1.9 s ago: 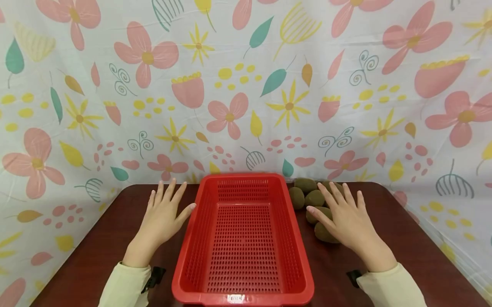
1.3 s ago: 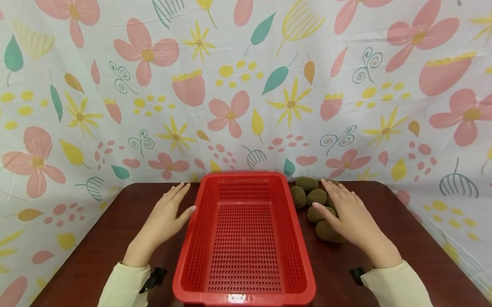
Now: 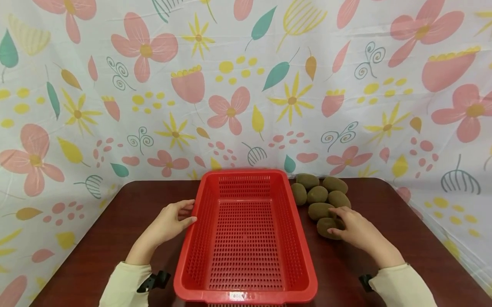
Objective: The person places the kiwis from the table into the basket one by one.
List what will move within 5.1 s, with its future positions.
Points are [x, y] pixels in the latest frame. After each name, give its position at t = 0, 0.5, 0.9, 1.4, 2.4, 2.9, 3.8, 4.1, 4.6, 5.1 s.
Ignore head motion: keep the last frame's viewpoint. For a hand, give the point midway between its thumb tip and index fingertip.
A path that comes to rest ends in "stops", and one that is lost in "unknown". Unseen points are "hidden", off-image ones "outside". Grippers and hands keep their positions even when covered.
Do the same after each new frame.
brown kiwi: [331, 228] [329, 228] [328, 228] [327, 221] [296, 185] [262, 184] [225, 226] [224, 245] [222, 259] [218, 270]
right hand: [335, 221] [334, 227] [335, 229] [334, 221] [302, 187] [267, 186] [233, 232] [231, 248] [225, 264] [226, 271]

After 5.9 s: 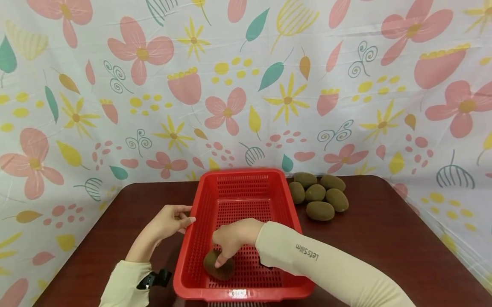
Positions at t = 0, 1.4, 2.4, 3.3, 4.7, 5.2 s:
brown kiwi: [320, 211] [320, 211] [320, 211] [318, 212] [309, 189] [288, 170]
right hand: [223, 259] [271, 195] [318, 196] [322, 208] [315, 187] [294, 168]

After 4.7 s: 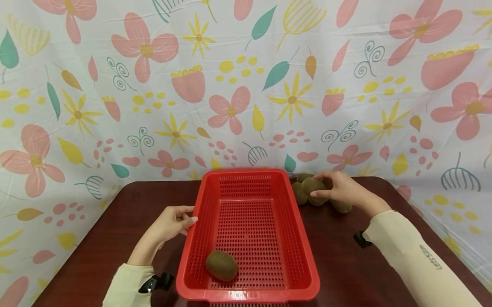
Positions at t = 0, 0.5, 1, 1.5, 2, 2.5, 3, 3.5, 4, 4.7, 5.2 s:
brown kiwi: [314, 189] [293, 170] [265, 165] [237, 176] [222, 204] [227, 229] [225, 237] stops
right hand: [319, 188] [298, 168] [269, 163] [241, 173] [226, 207] [230, 228] [226, 237] [228, 233] [233, 214] [297, 172] [338, 177]

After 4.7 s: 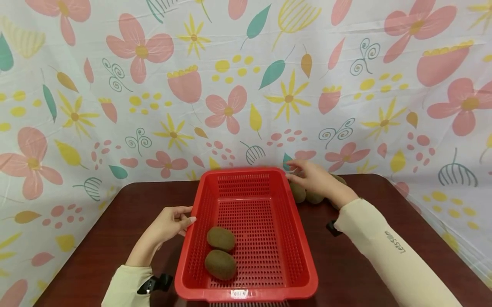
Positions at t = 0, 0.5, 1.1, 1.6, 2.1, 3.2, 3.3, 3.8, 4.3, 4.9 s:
brown kiwi: [338, 199] [338, 199] [338, 199] [338, 199] [341, 199] [330, 180] [327, 178] [308, 166] [286, 161] [254, 167]
right hand: [294, 171] [335, 175] [344, 188] [347, 198] [347, 199] [336, 176] [333, 173] [315, 162] [293, 157] [259, 165]

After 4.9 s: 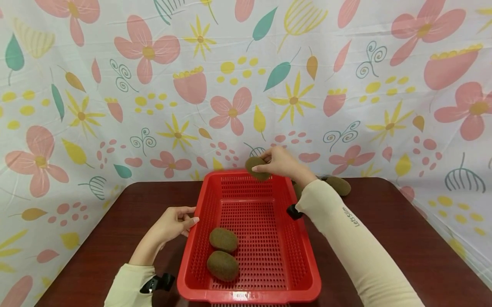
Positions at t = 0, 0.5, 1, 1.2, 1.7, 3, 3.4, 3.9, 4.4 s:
brown kiwi: [258, 168] [239, 182] [232, 200] [232, 207] [230, 217] [228, 223] stops
right hand: [263, 166] [243, 181] [237, 203] [236, 210] [235, 216] [239, 203] [258, 178] [304, 160] [330, 176]

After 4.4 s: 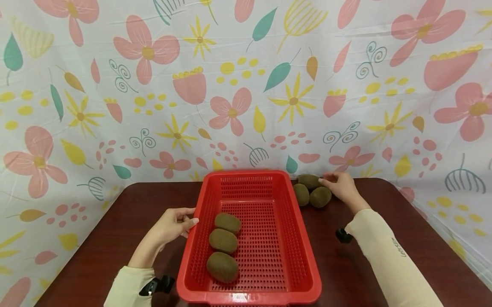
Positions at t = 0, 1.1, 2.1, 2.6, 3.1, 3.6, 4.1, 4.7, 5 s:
brown kiwi: [321, 197] [319, 197] [319, 196] [322, 189] [321, 178] [307, 162] [280, 154] [254, 159] [243, 168]
right hand: [330, 176] [331, 197] [331, 192] [333, 184] [333, 172] [319, 158] [292, 149] [263, 155] [253, 163]

